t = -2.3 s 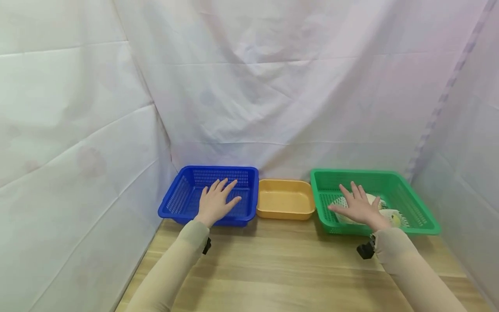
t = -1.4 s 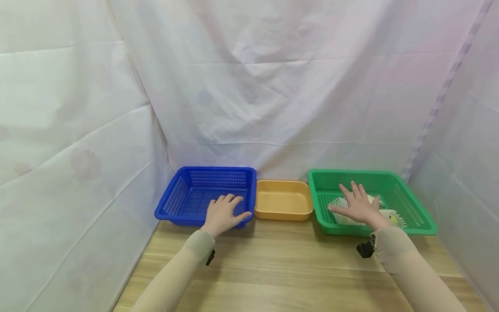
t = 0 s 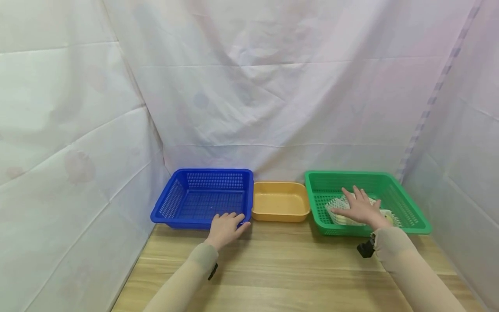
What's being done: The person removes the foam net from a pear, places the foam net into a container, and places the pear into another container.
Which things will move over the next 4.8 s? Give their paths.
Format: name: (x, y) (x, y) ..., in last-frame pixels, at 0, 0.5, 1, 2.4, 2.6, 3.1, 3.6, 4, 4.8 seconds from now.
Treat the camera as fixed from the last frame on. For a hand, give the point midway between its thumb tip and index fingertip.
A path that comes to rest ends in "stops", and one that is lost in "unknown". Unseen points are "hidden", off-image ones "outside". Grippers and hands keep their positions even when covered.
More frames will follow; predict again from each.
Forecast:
right hand: (340, 200) (343, 205) (342, 209) (346, 217) (345, 217) (345, 216) stops

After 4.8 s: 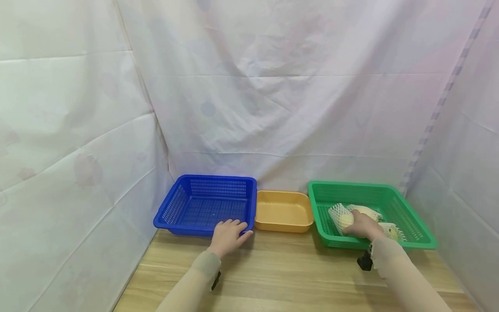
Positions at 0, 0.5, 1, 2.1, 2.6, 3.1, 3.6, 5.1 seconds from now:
yellow pear: (345, 221) (346, 220) (347, 219) (346, 215) (345, 213) (344, 212) (341, 211) (329, 209)
white foam net: (341, 218) (342, 216) (341, 215) (341, 212) (341, 211) (339, 209) (336, 208) (323, 206)
right hand: (349, 223) (350, 222) (350, 221) (348, 219) (347, 217) (347, 216) (343, 215) (330, 211)

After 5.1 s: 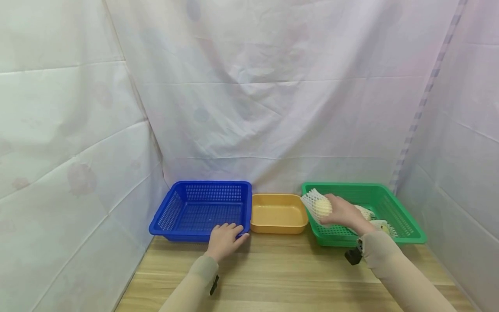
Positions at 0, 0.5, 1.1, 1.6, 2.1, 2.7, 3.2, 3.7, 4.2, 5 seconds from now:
yellow pear: (322, 208) (318, 208) (311, 212) (305, 217) (300, 225) (295, 234) (290, 242) (286, 251) (285, 255) (284, 258)
white foam net: (317, 205) (312, 206) (305, 209) (300, 214) (294, 222) (290, 231) (285, 240) (281, 249) (279, 253) (279, 256)
right hand: (323, 210) (319, 210) (312, 213) (305, 218) (301, 225) (296, 235) (291, 245) (288, 254) (287, 258) (285, 261)

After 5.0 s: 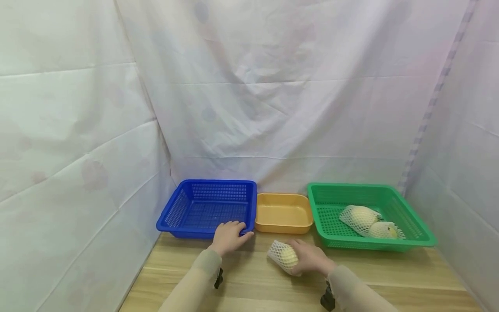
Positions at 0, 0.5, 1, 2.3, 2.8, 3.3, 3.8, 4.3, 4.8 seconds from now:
white foam net: (283, 256) (283, 255) (284, 256) (286, 257) (287, 258) (291, 258) (293, 258) stops
left hand: (249, 234) (254, 227) (268, 244) (278, 258) (283, 260) (287, 262) (287, 263) (289, 264) (293, 262)

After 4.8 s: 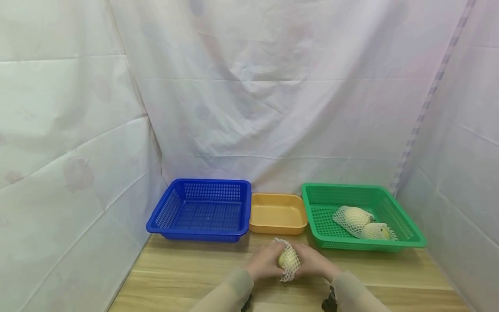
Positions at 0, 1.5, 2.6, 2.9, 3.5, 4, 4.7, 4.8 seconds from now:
yellow pear: (288, 259) (283, 260) (281, 259) (283, 260) (283, 260) (281, 260) stops

